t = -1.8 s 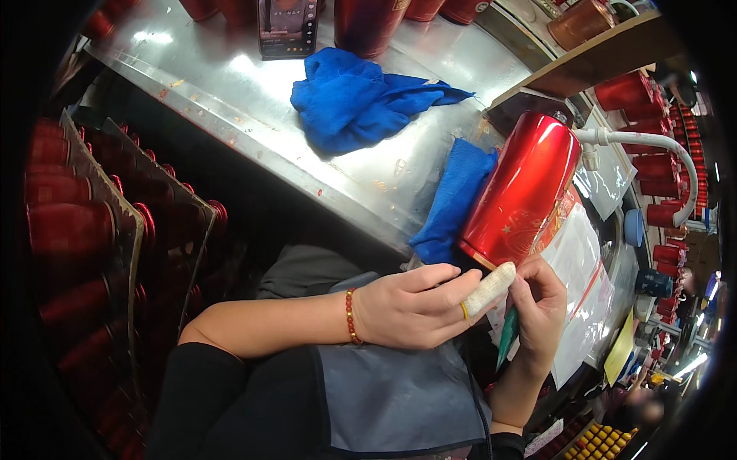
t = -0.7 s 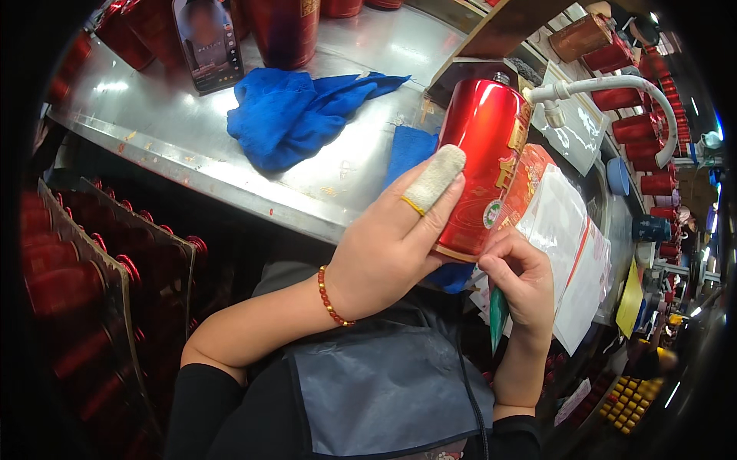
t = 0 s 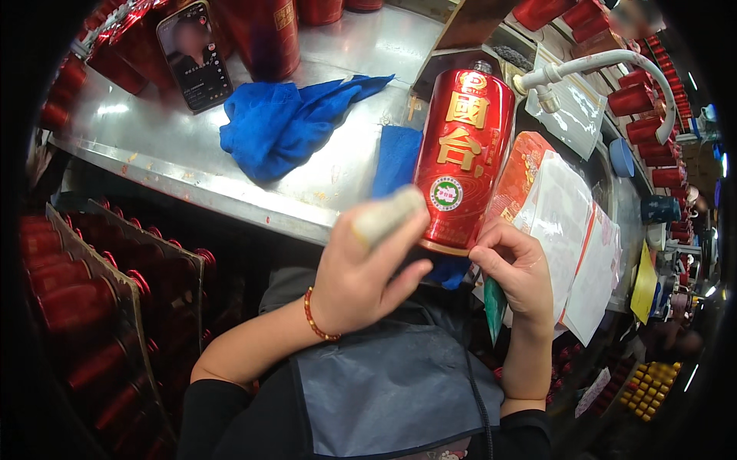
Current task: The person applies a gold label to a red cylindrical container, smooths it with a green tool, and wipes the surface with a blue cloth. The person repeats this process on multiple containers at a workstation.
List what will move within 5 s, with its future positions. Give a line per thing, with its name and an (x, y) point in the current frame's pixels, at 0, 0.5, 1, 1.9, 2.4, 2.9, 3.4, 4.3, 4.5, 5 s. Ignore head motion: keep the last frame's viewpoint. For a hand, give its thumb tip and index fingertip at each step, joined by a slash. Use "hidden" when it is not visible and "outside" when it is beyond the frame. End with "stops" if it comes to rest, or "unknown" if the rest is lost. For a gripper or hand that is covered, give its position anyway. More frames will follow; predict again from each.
red bottle with gold labels: (463, 159) (463, 154) (461, 160) (458, 158) (459, 161) (460, 159) (457, 160) (458, 160) (444, 155) (443, 156)
green plastic scraper: (494, 307) (493, 310) (494, 307) (497, 309) (490, 304) (484, 307) (490, 309) (501, 300) (478, 307) (473, 303)
left hand: (419, 263)/(425, 206) (442, 254)/(475, 214) (431, 256)/(425, 180) (418, 244)/(450, 185) (415, 264)/(411, 202) (448, 267)/(430, 172) (436, 255)/(446, 168) (441, 275)/(419, 160) (425, 251)/(416, 153) (414, 245)/(396, 156)
right hand: (468, 252)/(476, 257) (470, 253)/(476, 258) (470, 252)/(476, 256) (472, 255)/(480, 259) (464, 250)/(471, 255) (461, 250)/(467, 254) (469, 254)/(473, 258) (484, 244)/(488, 232) (458, 253)/(461, 208) (451, 247)/(456, 202)

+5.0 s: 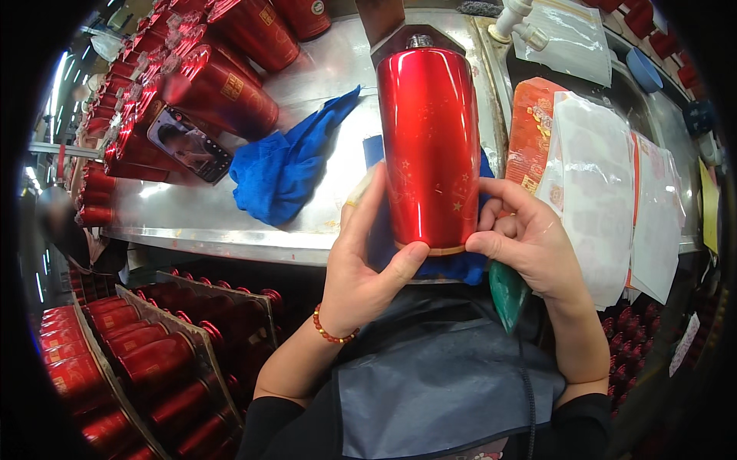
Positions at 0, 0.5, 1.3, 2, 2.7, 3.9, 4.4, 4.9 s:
green plastic scraper: (508, 293) (506, 294) (506, 293) (511, 165) (520, 166) (492, 166) (514, 142) (513, 145)
left hand: (425, 247)/(382, 166) (427, 248)/(382, 164) (428, 279)/(452, 272) (416, 277)/(435, 266) (424, 281)/(440, 264) (415, 278)/(428, 259) stops
right hand: (466, 239)/(468, 188) (464, 239)/(467, 188) (466, 241)/(467, 191) (441, 121)/(434, 101) (443, 122)/(444, 97) (417, 119)/(444, 84) (435, 111)/(440, 93) (436, 104)/(433, 83)

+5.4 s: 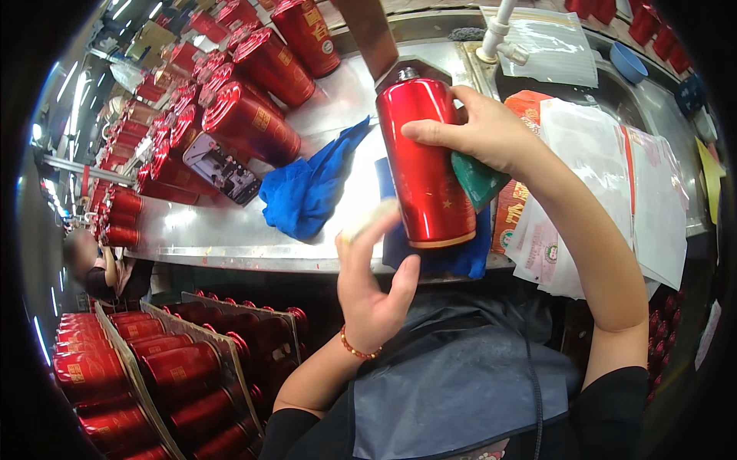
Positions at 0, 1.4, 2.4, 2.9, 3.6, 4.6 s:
red bottle with gold labels: (425, 161) (426, 160) (435, 157) (430, 160) (418, 155) (451, 149)
green plastic scraper: (478, 178) (484, 183) (513, 153) (501, 161) (471, 186) (531, 155)
left hand: (415, 260)/(398, 214) (448, 280)/(468, 266) (432, 279)/(435, 257) (433, 282)/(439, 260) (461, 261)/(483, 238) (471, 184)/(407, 134)
right hand: (405, 136)/(435, 103) (412, 135)/(438, 105) (435, 128)/(439, 117) (421, 134)/(432, 114) (400, 145)/(433, 95) (479, 103)/(467, 112)

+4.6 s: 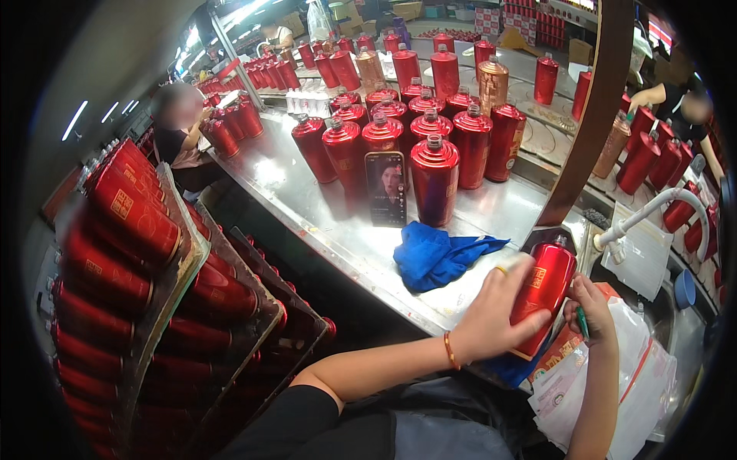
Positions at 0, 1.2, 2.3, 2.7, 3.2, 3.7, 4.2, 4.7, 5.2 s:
red bottle with gold labels: (541, 293) (501, 437) hidden hidden hidden hidden hidden hidden hidden
green plastic scraper: (583, 323) outside hidden hidden hidden hidden hidden (669, 297) (658, 321)
left hand: (545, 323)/(527, 268) (514, 393)/(522, 429) (461, 380)/(464, 384) (385, 272)/(422, 288) (466, 221)/(487, 239) (493, 208)/(510, 228) (389, 280)/(417, 296) (414, 371)/(424, 371) (398, 341)/(410, 322)
right hand: (574, 272)/(561, 272) (579, 413)/(569, 409) unknown

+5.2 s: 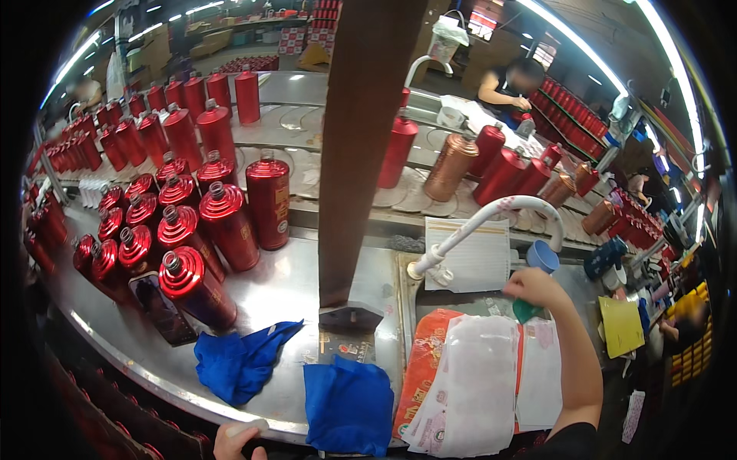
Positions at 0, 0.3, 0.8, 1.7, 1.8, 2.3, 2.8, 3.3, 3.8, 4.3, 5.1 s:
green plastic scraper: (526, 309) (483, 358) (471, 322) (426, 215) (396, 300) (389, 385) (415, 412) (411, 406) (526, 377) (485, 301) (571, 301)
plain red bottle: (395, 152) (395, 152) (402, 168) (414, 196) (379, 318) (324, 394) (352, 391) (350, 374) (339, 377) stops
left hand: (255, 450)/(253, 433) (291, 438)/(275, 411) (305, 432)/(286, 401) (270, 447)/(255, 380) (288, 459)/(278, 354) (312, 381)/(306, 334) (352, 375)/(315, 333) (358, 368)/(316, 314) (336, 379)/(316, 334) stops
right hand: (502, 294)/(506, 291) (435, 342)/(435, 329) (389, 119)/(416, 103) (422, 125)/(445, 118) (397, 229)/(422, 208) (352, 360)/(359, 339) (371, 385)/(373, 336) (375, 374)/(379, 325) (513, 344)/(509, 343) (473, 298)/(489, 288) (552, 271)/(551, 260)

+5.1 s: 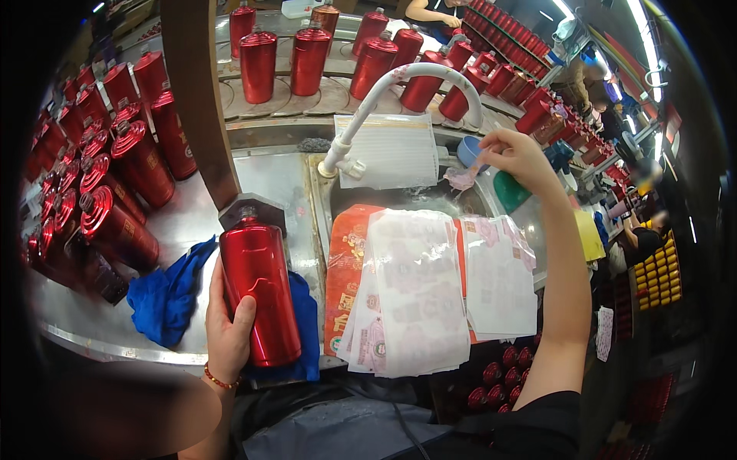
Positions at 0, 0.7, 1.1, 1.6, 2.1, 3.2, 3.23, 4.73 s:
green plastic scraper: (510, 191) (570, 327) (571, 397) (570, 412) (502, 397) (458, 262) (455, 255) (397, 407)
translucent decal scrap: (463, 176) (513, 281) (522, 364) (522, 371) (482, 380) hidden hidden hidden
left hand: (250, 297)/(225, 251) (243, 289)/(207, 248) (262, 317)/(223, 269) (491, 368)/(494, 357) (435, 376)/(446, 362) (245, 324)/(229, 287) (248, 326)/(230, 288) (240, 325)/(228, 290)
right hand: (482, 158)/(480, 148) (553, 283)/(544, 257) (555, 359)/(554, 342) (558, 374)/(554, 360) (490, 376)/(483, 369) (434, 243)/(432, 235) (432, 231)/(430, 224) (390, 376)/(397, 362)

